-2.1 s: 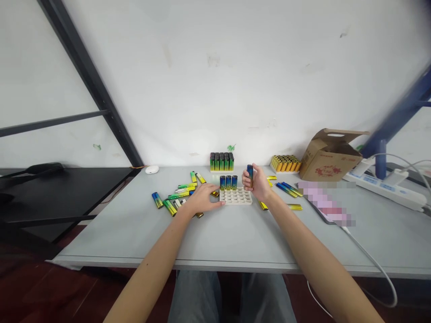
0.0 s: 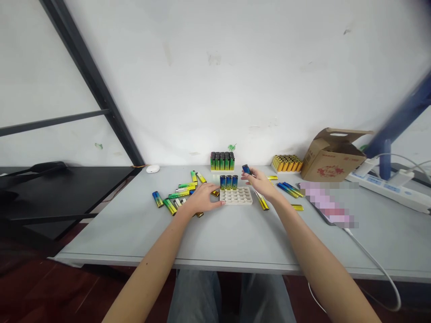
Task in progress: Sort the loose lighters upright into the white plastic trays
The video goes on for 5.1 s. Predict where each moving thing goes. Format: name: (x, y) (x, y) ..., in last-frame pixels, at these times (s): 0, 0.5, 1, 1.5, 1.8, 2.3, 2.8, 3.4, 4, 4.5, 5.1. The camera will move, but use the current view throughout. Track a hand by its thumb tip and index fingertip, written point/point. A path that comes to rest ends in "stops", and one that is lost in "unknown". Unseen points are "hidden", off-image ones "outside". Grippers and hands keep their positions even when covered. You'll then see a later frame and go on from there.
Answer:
blue and yellow lighter: (247, 170) (243, 179) stops
blue and yellow lighter: (286, 189) (286, 189) (286, 189) (280, 186) (278, 185) (279, 176) (254, 175) (258, 178) (254, 179) (257, 175) (250, 179)
right hand: (243, 175)/(242, 173) (243, 179)/(240, 179) (245, 184)/(240, 179) (281, 184)/(279, 181) (278, 187)/(277, 180) (272, 177)/(274, 174) (253, 165)/(251, 167) (258, 168)/(260, 182) (253, 173)/(255, 181) (259, 168)/(255, 171) (247, 176)/(245, 172)

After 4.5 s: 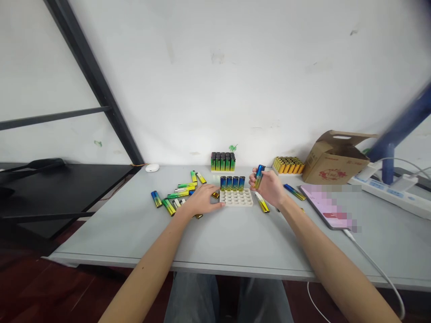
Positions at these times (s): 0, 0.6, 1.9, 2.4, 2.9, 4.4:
blue and yellow lighter: (259, 177) (251, 181) stops
blue and yellow lighter: (294, 191) (294, 191) (294, 191) (294, 191) (273, 185) hidden
right hand: (261, 170)/(256, 173) (248, 178)/(246, 173) (281, 182)/(281, 173) (282, 192)/(277, 179) (277, 188)/(278, 184) (268, 167)/(270, 180)

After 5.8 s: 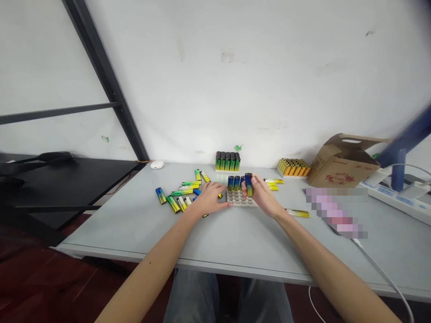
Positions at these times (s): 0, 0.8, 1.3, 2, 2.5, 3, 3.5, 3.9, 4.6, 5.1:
blue and yellow lighter: (249, 183) (236, 188) (231, 188) (231, 187) (230, 186) stops
white and yellow lighter: (266, 204) (266, 204) (266, 204) (266, 204) (266, 204) (266, 204) (266, 204) (266, 204) (266, 201) (266, 192)
left hand: (233, 205)/(229, 190) (231, 194)/(232, 190) (227, 190)/(229, 187) (228, 190)/(228, 188) (227, 190)/(226, 189) (226, 185)/(226, 181) (233, 198)/(227, 185) (235, 207)/(228, 188) stops
right hand: (251, 178)/(246, 181) (239, 191)/(234, 187) (238, 195)/(232, 184) (238, 197)/(232, 183) (240, 196)/(230, 182) (240, 195)/(233, 180) (250, 185)/(248, 183) (264, 192)/(265, 193) (262, 199)/(267, 199) (265, 198)/(271, 197)

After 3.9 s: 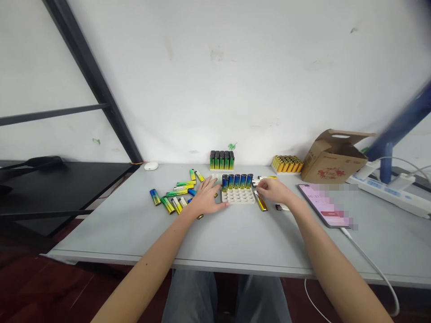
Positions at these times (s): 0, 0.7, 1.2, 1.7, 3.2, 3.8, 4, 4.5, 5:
blue and yellow lighter: hidden hidden hidden hidden (204, 189) (230, 183) (234, 185) (238, 186) (242, 187)
white and yellow lighter: (260, 201) (260, 198) (260, 190) (260, 189) (265, 190) stops
left hand: (230, 205)/(222, 187) (230, 205)/(222, 186) (229, 205)/(223, 189) (226, 194)/(220, 179) (202, 191)/(203, 188) (230, 183)/(230, 175) (234, 181)/(234, 174) (218, 188)/(222, 180) (219, 185)/(223, 181)
right hand: (258, 189)/(259, 190) (256, 197)/(261, 197) (259, 195)/(264, 194) (260, 193)/(262, 191) (259, 176)/(263, 189) (235, 194)/(232, 176) (232, 192)/(228, 183) (235, 192)/(232, 190) (239, 185)/(236, 184)

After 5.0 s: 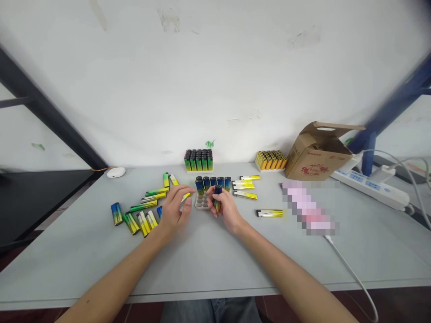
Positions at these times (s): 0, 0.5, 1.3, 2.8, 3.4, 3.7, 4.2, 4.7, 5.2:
blue and yellow lighter: (218, 197) (219, 198) (227, 192) (233, 190) (229, 194) (227, 191) (215, 191) (208, 190) (207, 189)
left hand: (188, 199)/(195, 193) (190, 195)/(190, 184) (207, 206)/(198, 178) (209, 208)/(203, 188) (208, 208)/(204, 189) (207, 208)/(203, 189) (208, 208)/(204, 189) (208, 209)/(204, 189) (200, 207)/(196, 186)
right hand: (213, 196)/(210, 194) (207, 194)/(212, 199) (221, 187)/(219, 189) (231, 185)/(232, 195) (230, 184)/(225, 195) (226, 182)/(222, 187) (210, 196)/(209, 189) (210, 194)/(208, 183) (215, 194)/(210, 181)

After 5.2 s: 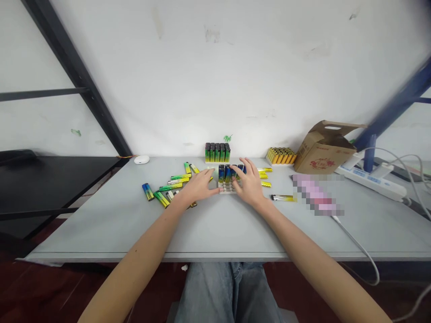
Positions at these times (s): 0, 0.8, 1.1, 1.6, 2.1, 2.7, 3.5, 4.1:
blue and yellow lighter: (189, 193) (190, 194) (202, 182) (246, 166) (251, 168) (245, 174) stops
left hand: (222, 189)/(217, 172) (197, 204)/(193, 185) (206, 194)/(201, 167) (233, 180)/(230, 152) (226, 182)/(220, 162) (224, 184)/(221, 178) stops
right hand: (236, 178)/(231, 167) (241, 176)/(238, 166) (237, 179)/(232, 174) (242, 166)/(236, 169) (247, 167)/(246, 169) (248, 164)/(242, 177) (247, 171)/(247, 178) (251, 164)/(244, 172)

